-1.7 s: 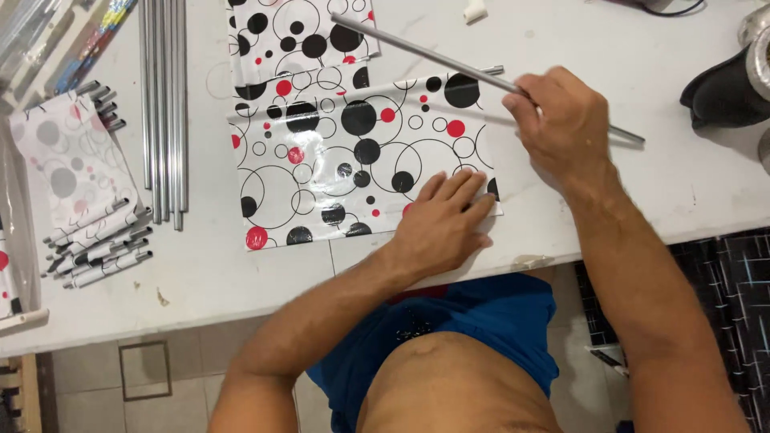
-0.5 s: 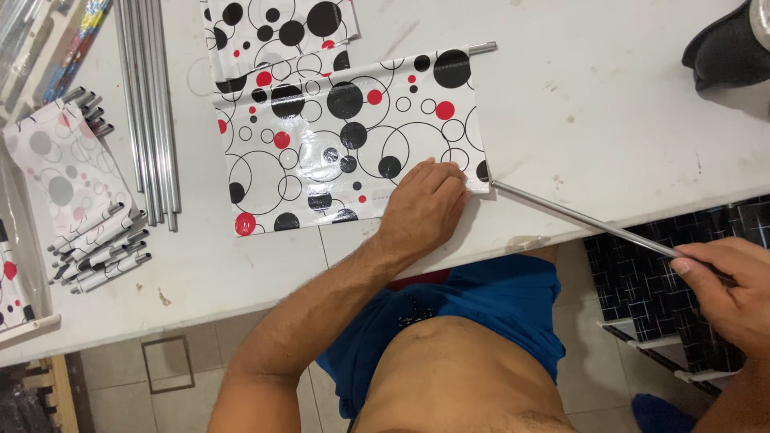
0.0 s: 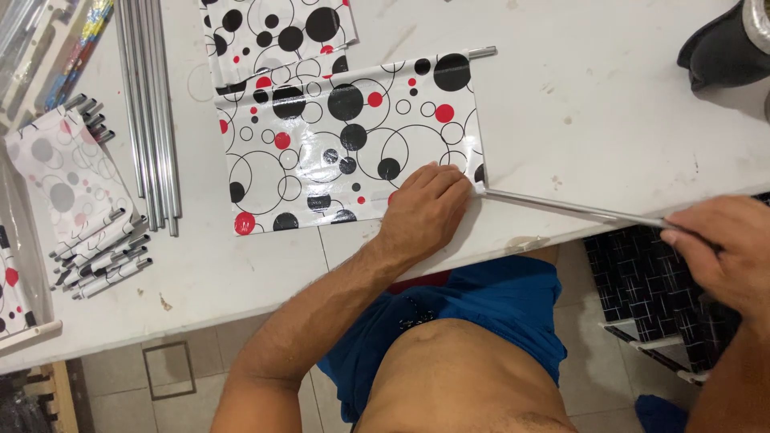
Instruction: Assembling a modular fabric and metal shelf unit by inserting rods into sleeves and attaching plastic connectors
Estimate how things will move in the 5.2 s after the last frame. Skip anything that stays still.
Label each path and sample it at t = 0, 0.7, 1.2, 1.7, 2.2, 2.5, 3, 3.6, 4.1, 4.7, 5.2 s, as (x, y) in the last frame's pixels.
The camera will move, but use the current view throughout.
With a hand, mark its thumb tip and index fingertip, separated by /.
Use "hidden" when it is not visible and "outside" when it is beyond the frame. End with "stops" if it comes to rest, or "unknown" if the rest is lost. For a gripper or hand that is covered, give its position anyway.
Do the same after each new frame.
circle-patterned fabric shelf panel: (351, 142) (352, 140) (333, 133) (340, 146) (328, 141) (333, 136) (371, 131) (380, 126) (345, 153) (337, 162) (338, 160)
silver metal rod: (626, 218) (556, 196) (503, 179) (484, 198) (454, 189) (437, 188) (400, 201) (402, 200) (370, 225) (380, 228) (377, 226)
left hand: (461, 191)/(465, 187) (468, 191)/(470, 192) (435, 188)/(443, 180) (257, 233)/(230, 213) (271, 230)/(253, 212) (296, 214)/(301, 208) (283, 234)/(262, 217) (277, 236)/(263, 221) (245, 254)/(238, 253) (326, 248)/(319, 238) (319, 246)/(317, 244)
right hand: (665, 227)/(668, 217) (607, 199)/(599, 184) (494, 183)/(489, 184) (583, 187)/(600, 161) (569, 173)/(566, 160) (568, 166)/(560, 161) (529, 168)/(516, 164) (520, 169)/(509, 169) (487, 184)/(463, 190) (484, 151)/(483, 125) (441, 9)/outside

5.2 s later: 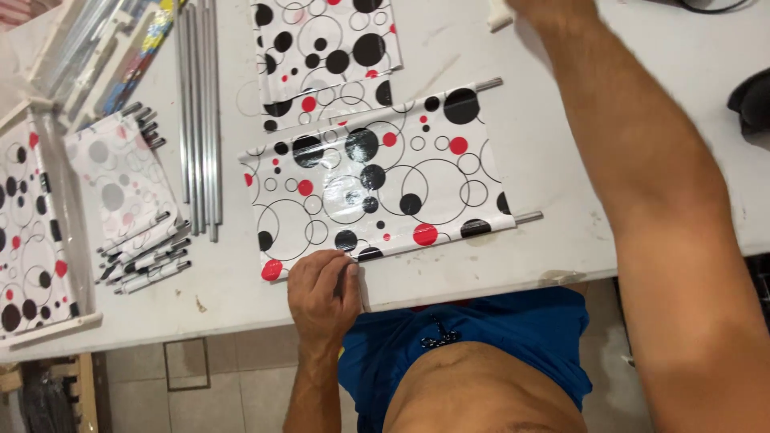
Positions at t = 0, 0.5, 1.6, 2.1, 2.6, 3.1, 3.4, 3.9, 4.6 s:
white plastic connector bar: hidden hidden (544, 81) (539, 99) (544, 148) (533, 144) (528, 153) (537, 140) (534, 142)
left hand: (353, 264)/(350, 261) (352, 263)/(349, 263) (433, 115)/(433, 94) (435, 98)/(431, 101) (436, 93)/(431, 96) stops
right hand: (487, 41)/(486, 23) outside/(519, 21) (535, 40)/(512, 38) (529, 56)/(510, 27) (512, 85)/(490, 47) (504, 79)/(490, 45) (497, 83)/(478, 61) (508, 71)/(496, 45) (506, 75)/(496, 47)

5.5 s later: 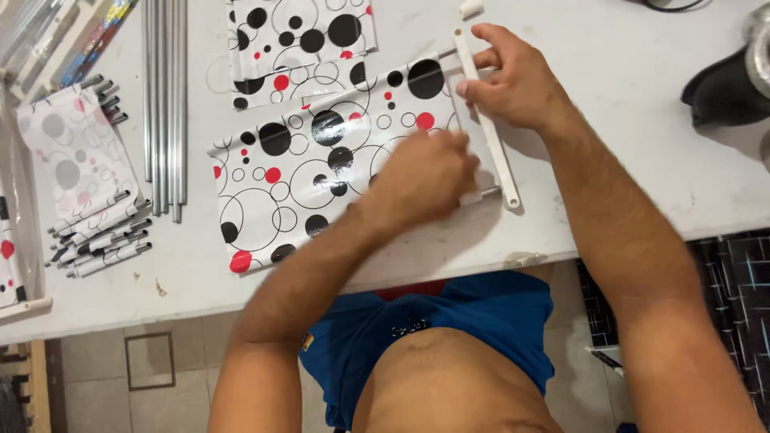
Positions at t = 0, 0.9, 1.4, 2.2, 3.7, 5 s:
circle-patterned fabric shelf panel: (339, 165) (340, 169) (340, 171) (344, 175) (307, 91) (399, 81)
silver metal rod: (371, 231) (371, 234) (369, 239) (369, 245) (267, 186) (291, 95)
white plastic connector bar: (485, 118) (498, 131) (494, 133) (499, 143) (540, 123) (393, 150)
left hand: (469, 179)/(465, 169) (494, 209)/(486, 208) (495, 213)/(495, 207) (483, 224)/(496, 202) (400, 205)/(401, 195) (310, 136)/(311, 132)
right hand: (462, 88)/(478, 31) (517, 169)/(521, 132) (515, 175)/(513, 143) (505, 189)/(504, 143) (532, 164)/(497, 176) (478, 112)/(484, 104)

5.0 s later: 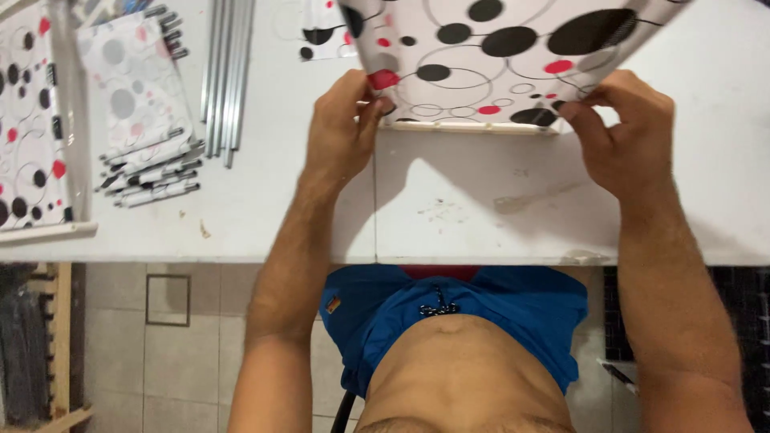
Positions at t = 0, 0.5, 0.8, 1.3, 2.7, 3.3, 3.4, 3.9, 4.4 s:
circle-patterned fabric shelf panel: (481, 54) (480, 104) (428, 143) (425, 144) (425, 144) (425, 149) (425, 146) (413, 152) (427, 141)
silver metal rod: (365, 54) (383, 3) (441, 67) (430, 72) (430, 72) (430, 78) (429, 75) (419, 85) (435, 58)
white plastic connector bar: (469, 126) (310, 195) (288, 153) (281, 152) stops
white plastic connector bar: hidden hidden hidden hidden (727, 27) (668, 81) (671, 71) (652, 116) (632, 135)
left hand: (380, 100)/(382, 95) (323, 44)/(352, 31) (344, 66)/(360, 57) (560, 10)/outside (529, 12)/outside (548, 45)/(536, 47) (538, 60)/(527, 62) (518, 77)/(516, 71) (554, 34)/(534, 48)
right hand: (564, 99)/(571, 91) (447, 238)/(445, 219) (477, 305)/(453, 257) (620, 189)/(632, 182) (738, 5)/(708, 7) (678, 53)/outside (687, 41)/outside (673, 52)/(661, 4) (640, 60)/(628, 14)

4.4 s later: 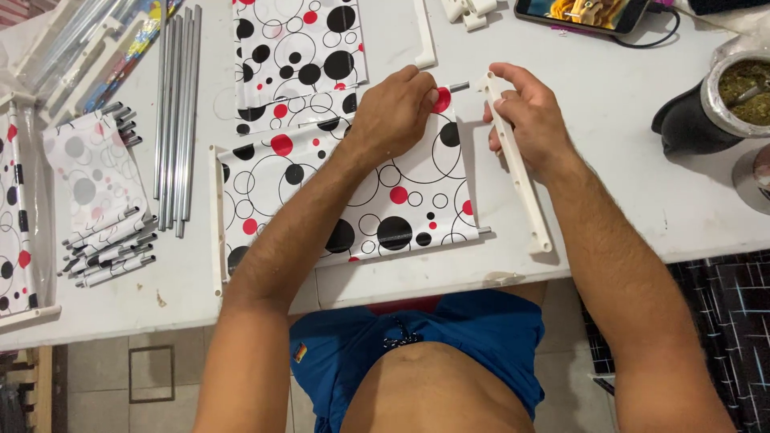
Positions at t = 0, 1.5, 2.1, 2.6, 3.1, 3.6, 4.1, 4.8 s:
circle-patterned fabric shelf panel: (346, 190) (349, 179) (350, 186) (339, 189) (333, 187) stops
silver metal rod: (344, 120) (340, 113) (342, 125) (336, 126) (326, 126) (325, 123) (330, 120) (332, 122)
white plastic connector bar: (217, 220) (215, 212) (220, 219) (209, 214) (200, 221) (198, 214) (202, 210) (206, 207)
white plastic connector bar: (517, 162) (493, 158) (484, 160) (482, 168) (476, 158) stops
left hand: (434, 91)/(426, 102) (434, 100)/(440, 102) (473, 224)/(477, 220) (467, 237)/(469, 233) (469, 227)/(468, 223) (466, 228)/(465, 225) (464, 229)/(465, 228) (467, 238)/(461, 242)
right hand: (502, 104)/(490, 68) (477, 103)/(477, 72) (466, 147)/(483, 104) (488, 212)/(501, 165) (491, 197)/(499, 162) (489, 195)/(504, 167) (489, 195)/(509, 172) (485, 197)/(503, 175)

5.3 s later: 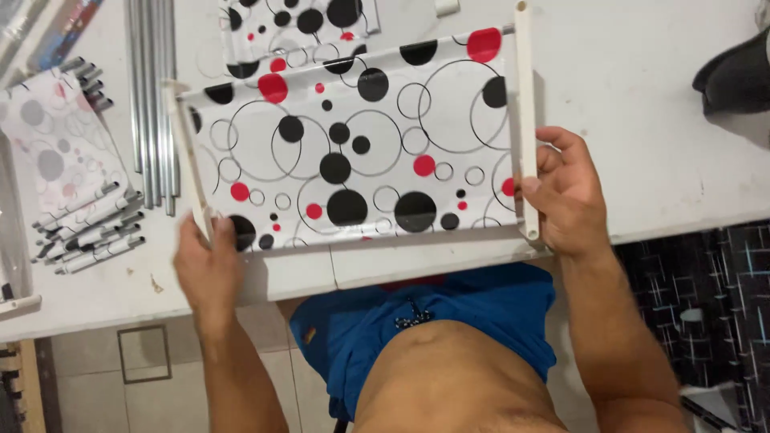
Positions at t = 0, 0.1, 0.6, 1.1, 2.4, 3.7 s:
circle-patterned fabric shelf panel: (355, 147) (355, 148) (361, 155) (364, 167) (377, 257) (376, 292)
silver metal rod: (349, 63) (342, 62) (344, 64) (366, 69) (378, 199) (378, 246)
white plastic connector bar: (189, 166) (178, 167) (140, 192) (116, 183) (190, 285) (202, 326)
white plastic connector bar: (527, 120) (545, 115) (598, 105) (633, 119) (595, 218) (590, 268)
left hand: (229, 220)/(203, 211) (214, 231)/(216, 229) (166, 254)/(204, 247) (155, 250)/(194, 261) (125, 221)/(150, 215) (110, 266)/(135, 265)
right hand: (525, 179)/(543, 134) (542, 177)/(560, 129) (601, 164)/(555, 194) (606, 183)/(578, 211) (623, 155)/(614, 127) (674, 165)/(640, 193)

